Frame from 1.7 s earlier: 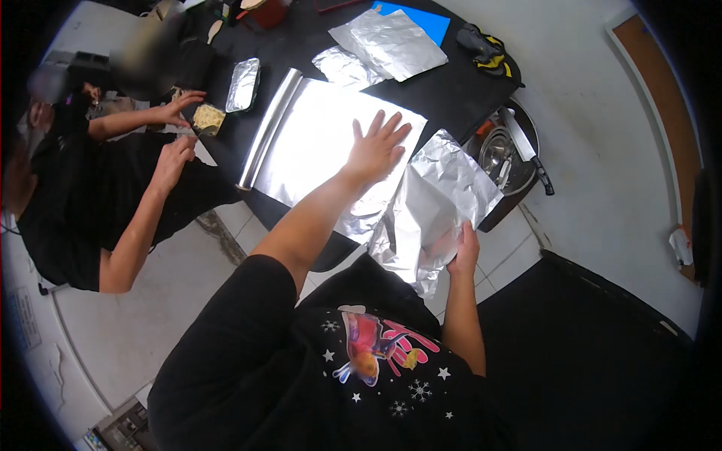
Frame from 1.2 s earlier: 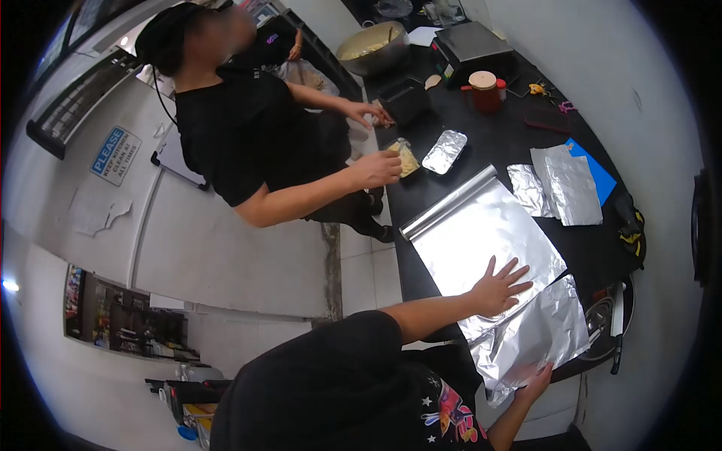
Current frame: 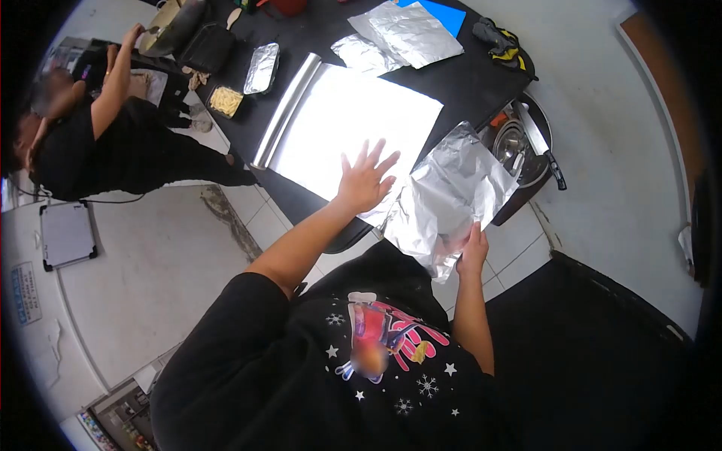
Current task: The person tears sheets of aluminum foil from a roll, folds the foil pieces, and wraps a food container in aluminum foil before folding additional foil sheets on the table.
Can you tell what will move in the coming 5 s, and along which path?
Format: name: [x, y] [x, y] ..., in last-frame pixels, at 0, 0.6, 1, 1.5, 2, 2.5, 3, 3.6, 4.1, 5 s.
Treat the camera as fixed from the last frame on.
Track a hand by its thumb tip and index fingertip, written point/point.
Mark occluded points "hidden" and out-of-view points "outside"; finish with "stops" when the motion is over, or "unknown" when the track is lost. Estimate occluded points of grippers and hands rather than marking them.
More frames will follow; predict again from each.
large aluminum foil sheet: [451, 200] [443, 217] [450, 213] [452, 222] [447, 236] [458, 260] [487, 231] [435, 231] [215, 443] [225, 232]
rectangular food container: [224, 101] [224, 101] [224, 101] [224, 101] [224, 101] [224, 101] [224, 101] [194, 125] [137, 260] [261, 390]
right hand: [477, 222]/[468, 226] [456, 244]/[455, 236] [455, 244]/[457, 234] [445, 254]/[453, 241] [425, 269]/[438, 253] [442, 294]/[454, 278] [475, 279]/[493, 255] [436, 315]/[467, 272] outside/[294, 444] [425, 423]/[427, 430]

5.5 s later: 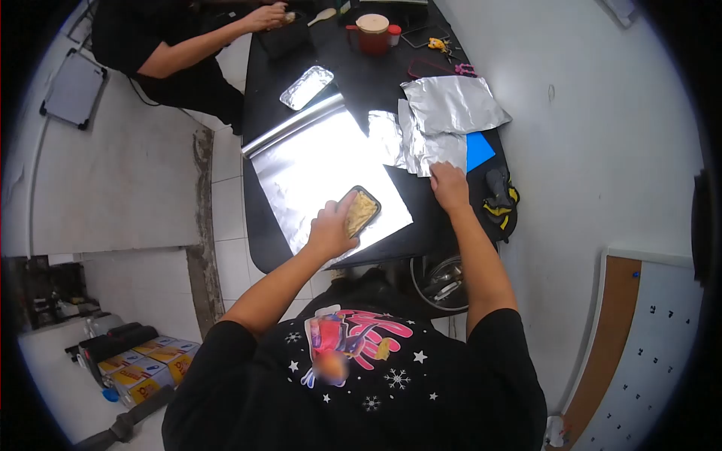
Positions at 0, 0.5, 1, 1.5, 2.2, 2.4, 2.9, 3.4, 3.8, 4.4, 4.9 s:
folded aluminum foil sheet: [438, 152] [435, 148] [386, 159] [348, 219] [363, 216] [364, 212] [366, 213] [354, 220] [355, 221] [344, 226] [343, 225]
rectangular food container: [359, 212] [358, 211] [332, 229] hidden hidden hidden hidden hidden hidden [335, 214] [337, 213]
left hand: [354, 240]/[353, 193] [355, 238]/[351, 191] [332, 186]/[301, 149] [311, 234]/[285, 214] [356, 216]/[356, 195] [361, 219]/[352, 195] [367, 223]/[350, 196] [364, 225]/[348, 196] [365, 223]/[347, 194] [368, 226]/[345, 192] [361, 230]/[344, 191]
right hand: [434, 179]/[434, 168] [466, 137]/[470, 138] [421, 119]/[419, 116] [376, 181]/[375, 168] [374, 185]/[375, 173] [374, 184]/[373, 173] [376, 184]/[376, 173] [352, 212]/[340, 194] [357, 209]/[343, 187] [360, 203]/[351, 185] [359, 209]/[354, 180]

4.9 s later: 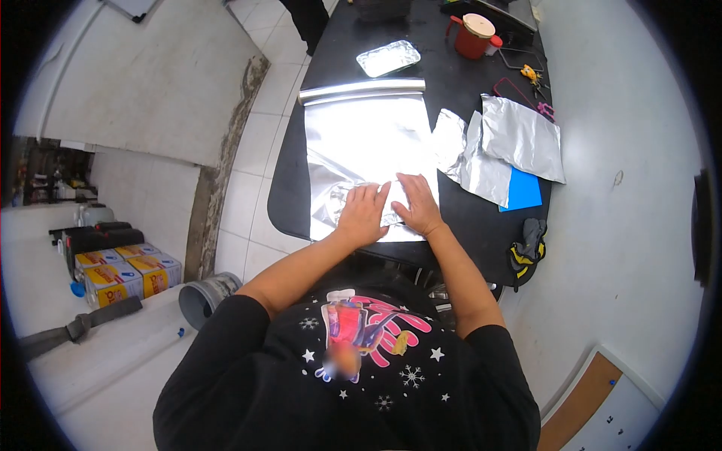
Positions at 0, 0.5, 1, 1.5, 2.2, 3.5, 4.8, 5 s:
folded aluminum foil sheet: [372, 204] [383, 204] [385, 202] [382, 204] [385, 202] [455, 168] [489, 109] [472, 112]
rectangular food container: [370, 205] [383, 204] [386, 203] [384, 205] [388, 202] [466, 177] [498, 122] [481, 135]
left hand: [386, 225]/[385, 184] [386, 224]/[385, 184] [386, 225]/[384, 183] [386, 226]/[385, 184] [387, 221]/[389, 180] [438, 199]/[413, 126] [403, 161]/[381, 88] [432, 136]/[403, 49]
right hand: [393, 205]/[399, 176] [404, 225]/[401, 178] [407, 219]/[413, 180] [409, 197]/[408, 182] [418, 192]/[411, 183] [504, 171]/[495, 139] [551, 123]/[534, 97] [535, 122]/[517, 91]

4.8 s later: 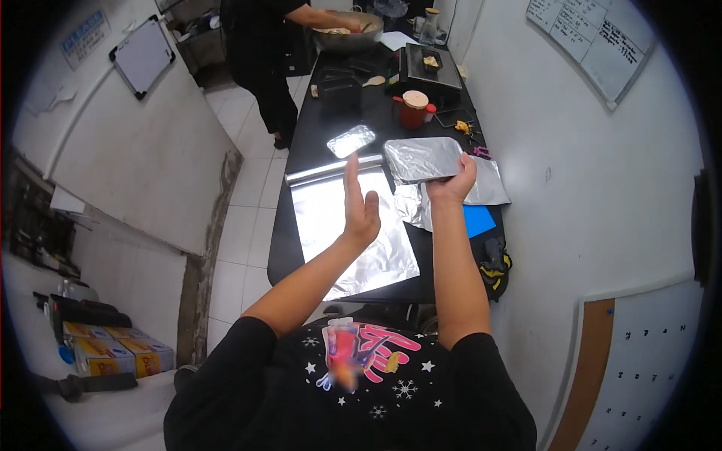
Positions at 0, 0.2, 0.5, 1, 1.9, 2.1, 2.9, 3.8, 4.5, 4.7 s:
folded aluminum foil sheet: [423, 158] [408, 160] [402, 154] [410, 159] [409, 199] [407, 197] [411, 188] [410, 141] stops
rectangular food container: [423, 160] [408, 161] [402, 155] [410, 160] [409, 200] [407, 197] [411, 188] [410, 141] stops
left hand: [374, 194]/[354, 157] [386, 172]/[364, 131] [407, 181]/[370, 136] [356, 141]/[360, 134] [390, 178]/[414, 186] [389, 181]/[403, 178] [394, 172]/[392, 163] [398, 122]/[396, 140] [375, 117]/[378, 121] [325, 158]/[328, 158]
right hand: [465, 153]/[450, 140] [451, 154]/[437, 140] [451, 146]/[431, 130] [457, 143]/[438, 134] [437, 170]/[418, 164] [439, 178]/[424, 172] [426, 181]/[418, 171] [420, 148]/[420, 142] [448, 151]/[447, 149] [475, 209]/[474, 208]

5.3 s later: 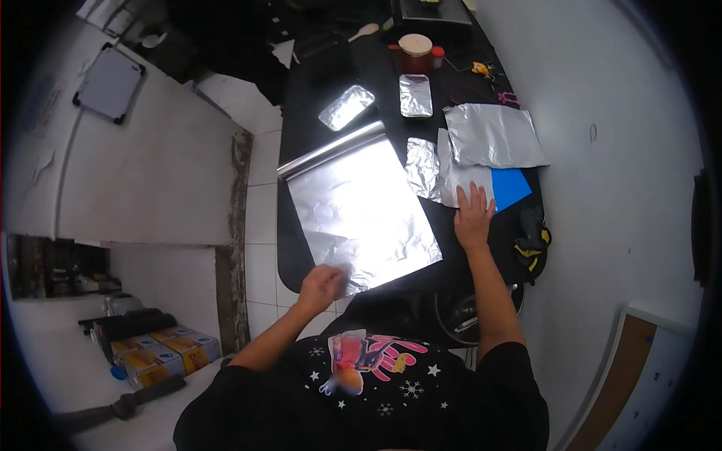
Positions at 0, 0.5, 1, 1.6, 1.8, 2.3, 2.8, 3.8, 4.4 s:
large aluminum foil sheet: [494, 135] [494, 135] [494, 135] [494, 135] [494, 135] [496, 136] [463, 170] [385, 274] [391, 241]
left hand: [336, 277]/[338, 273] [347, 308]/[349, 291] [340, 305]/[342, 296] [326, 314]/[326, 306] [323, 311]/[323, 304] [320, 294]/[319, 288] [333, 275]/[326, 258] [350, 291]/[357, 285] [354, 264]/[350, 260]
right hand: [459, 211]/[460, 188] [447, 245]/[451, 228] [435, 274]/[439, 254] [470, 208]/[475, 190] [453, 216]/[459, 190] [472, 184]/[473, 174] [456, 195]/[445, 184] [429, 298]/[418, 283] [426, 255]/[430, 258]

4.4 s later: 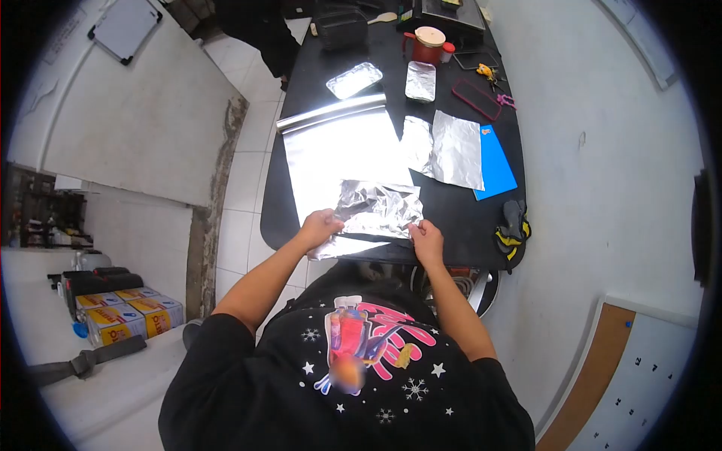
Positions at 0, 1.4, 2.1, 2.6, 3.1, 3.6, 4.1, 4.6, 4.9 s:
left hand: [339, 226]/[334, 222] [342, 232]/[331, 205] [336, 223]/[328, 203] [367, 204]/[370, 192] [358, 213]/[367, 195] [347, 236]/[366, 196] stops
right hand: [411, 226]/[414, 230] [409, 214]/[416, 218] [408, 215]/[414, 216] [409, 217]/[415, 219] [367, 241]/[367, 221] [362, 267]/[371, 238] [418, 251]/[421, 245] [412, 230]/[411, 225] [410, 242]/[410, 239]

